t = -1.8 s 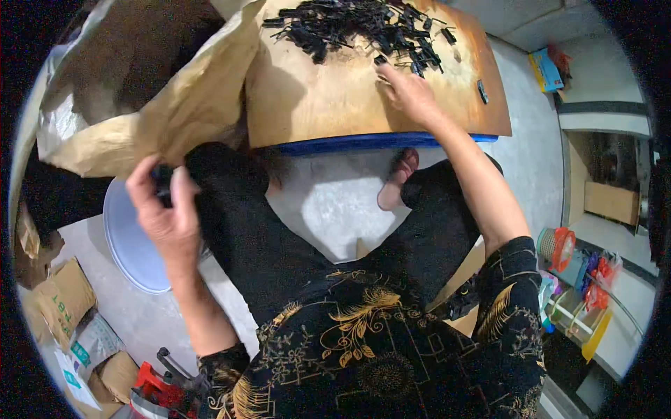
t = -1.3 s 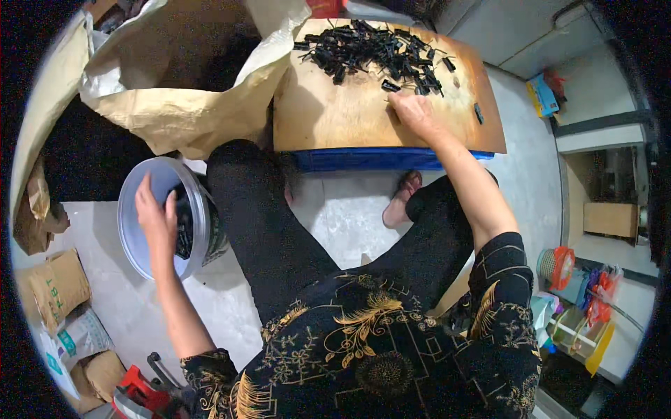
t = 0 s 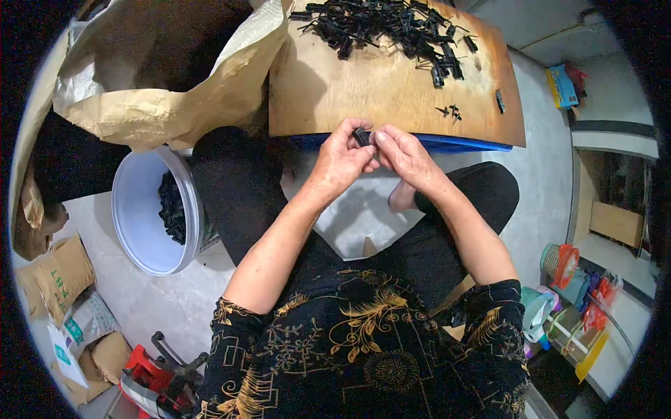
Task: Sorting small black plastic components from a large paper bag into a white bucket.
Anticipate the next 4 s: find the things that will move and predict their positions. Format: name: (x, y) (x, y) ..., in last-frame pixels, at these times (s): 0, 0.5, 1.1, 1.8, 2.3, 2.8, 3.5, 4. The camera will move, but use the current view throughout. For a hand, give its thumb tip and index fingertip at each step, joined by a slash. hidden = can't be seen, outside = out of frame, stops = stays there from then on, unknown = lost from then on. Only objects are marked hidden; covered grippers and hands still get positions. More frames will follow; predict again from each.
small black plastic component: (362, 136) (358, 144) (344, 120) (372, 147) (369, 130) (370, 129) (358, 125) (351, 161)
small black plastic component: (437, 76) (437, 76) (437, 76) (437, 76) (437, 76) (437, 76) (437, 76) (415, 77)
small metal trimming blade: (371, 137) hidden hidden (392, 130) hidden hidden hidden hidden
left hand: (373, 147)/(369, 126) (368, 155)/(363, 141) (356, 124)/(353, 114) (376, 146)/(386, 134) (369, 143)/(372, 122) (371, 140)/(372, 120) (361, 135)/(360, 111) (352, 123)/(358, 133)
right hand: (378, 135)/(373, 146) (368, 148)/(368, 152) (370, 127)/(363, 131) (381, 143)/(369, 139) (385, 131)/(375, 144) (376, 134)/(368, 141) (419, 98)/(432, 88) (421, 86)/(425, 76)

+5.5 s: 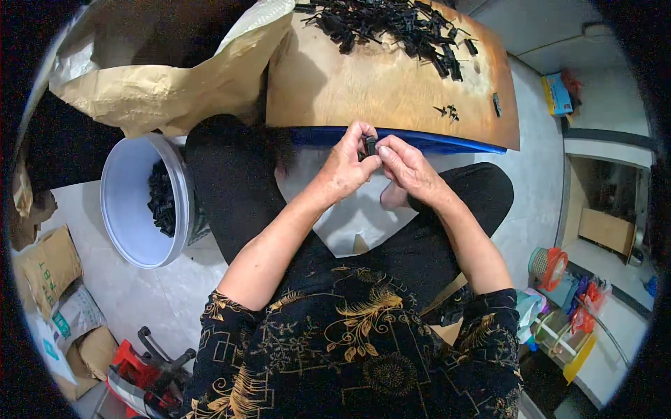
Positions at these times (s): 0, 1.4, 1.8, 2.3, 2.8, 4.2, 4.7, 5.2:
small black plastic component: hidden (346, 153) (355, 170) hidden hidden hidden hidden hidden
small black plastic component: (368, 146) (360, 126) (376, 144) (378, 139) (375, 132) (146, 177) hidden hidden
small black plastic component: hidden hidden hidden hidden hidden hidden (435, 83) (381, 176)
left hand: (381, 160)/(374, 139) (361, 128)/(363, 109) (380, 146)/(389, 134) (378, 149)/(382, 130) (375, 144)/(376, 127) (150, 181)/(141, 168) (319, 167)/(320, 142) (370, 158)/(384, 171)
right hand: (381, 151)/(377, 158) (386, 134)/(380, 134) (386, 138)/(373, 134) (390, 132)/(377, 139) (381, 137)/(371, 141) (449, 81)/(455, 86) (437, 82)/(444, 76) (402, 177)/(386, 157)

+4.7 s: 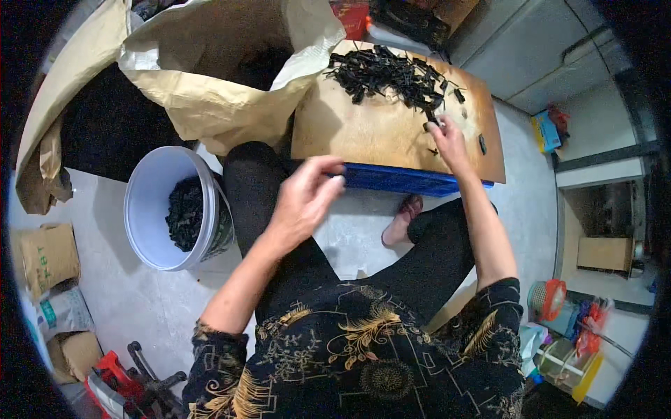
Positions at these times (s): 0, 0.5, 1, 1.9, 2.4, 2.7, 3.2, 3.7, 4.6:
small black plastic component: (429, 126) (384, 196) (372, 175) (363, 179) (358, 161) (372, 175) (379, 183) (375, 174) (369, 179)
small metal trimming blade: hidden hidden (382, 182) hidden hidden (397, 169) (393, 172) hidden hidden
left hand: (337, 181)/(339, 164) (375, 178)/(386, 191) (380, 184)/(377, 169) (368, 186)/(363, 171) (362, 163)/(360, 151) (371, 174)/(375, 163) (385, 191)/(390, 177) (373, 181)/(378, 166) (371, 186)/(374, 169)
right hand: (430, 125)/(436, 119) (400, 199)/(388, 181) (392, 180)/(387, 178) (370, 180)/(370, 181) (381, 171)/(375, 173) (386, 172)/(383, 174) (384, 180)/(378, 179) (383, 178)/(372, 176) (374, 177)/(367, 173)

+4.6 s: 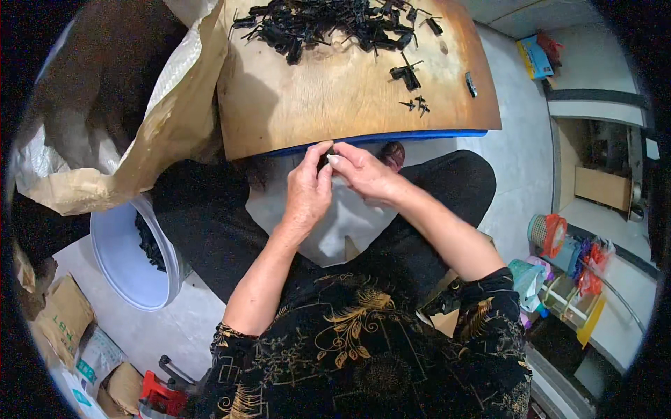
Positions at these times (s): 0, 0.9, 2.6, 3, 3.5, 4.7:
small black plastic component: (325, 159) (313, 190) hidden hidden (312, 195) hidden
small black plastic component: (411, 80) (365, 98) (322, 165) (304, 146) (328, 162) (332, 155)
left hand: (329, 167)/(329, 144) (313, 146)/(326, 155) (331, 173)/(321, 156) (320, 152)/(307, 137) (326, 162)/(332, 142) (329, 165)/(331, 146)
right hand: (330, 156)/(321, 151) (376, 108)/(378, 93) (331, 168)/(335, 171) (329, 151)/(323, 150) (342, 157)/(337, 150) (340, 160)/(328, 156)

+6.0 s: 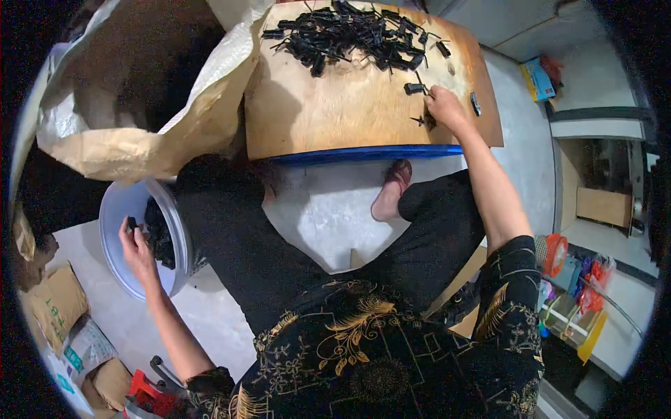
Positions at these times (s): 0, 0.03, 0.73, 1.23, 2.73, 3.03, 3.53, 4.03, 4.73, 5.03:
small black plastic component: (414, 88) (411, 86) (354, 193) (339, 176) (336, 170) (332, 165) (325, 156) (350, 174) (340, 173) (339, 171)
small metal trimming blade: hidden hidden (364, 182) (353, 176) (341, 172) hidden hidden hidden hidden hidden
left hand: (137, 231)/(127, 220) (135, 232)/(126, 223) (362, 207)/(365, 159) (351, 188)/(349, 162) (340, 177)/(341, 154) (334, 175)/(338, 155) (334, 163)/(327, 147) (348, 172)/(349, 154) (348, 179)/(346, 164) (347, 178)/(344, 168)
right hand: (423, 97)/(432, 98) (422, 96)/(430, 97) (364, 192)/(373, 202) (369, 171)/(358, 181) (343, 175)/(340, 167) (336, 174)/(334, 167) (351, 166)/(348, 164) (357, 167)/(355, 163) (353, 171)/(351, 184) (350, 176)/(345, 185)

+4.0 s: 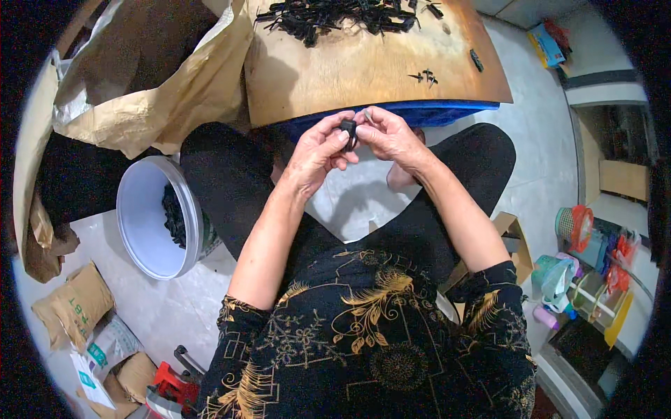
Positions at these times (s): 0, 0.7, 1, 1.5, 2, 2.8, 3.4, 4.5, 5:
small black plastic component: (348, 131) (341, 134) (340, 134) (334, 137) (323, 126) (339, 126) (326, 149) hidden hidden
small black plastic component: hidden hidden hidden hidden hidden (345, 26) (339, 63) (331, 129) (341, 138)
left hand: (348, 131)/(351, 116) (352, 142)/(349, 127) (351, 140)/(347, 131) (338, 141)/(332, 129) (334, 131)/(323, 119) (351, 134)/(337, 115) (329, 119)/(332, 124) (350, 135)/(340, 120) (353, 147)/(342, 131)
right hand: (359, 126)/(357, 124) (356, 132)/(356, 147) (353, 138)/(350, 149) (343, 139)/(344, 145) (340, 125)/(335, 132) (342, 31)/(351, 29) (361, 82)/(357, 89) (356, 127)/(350, 132) (351, 139)/(352, 144)

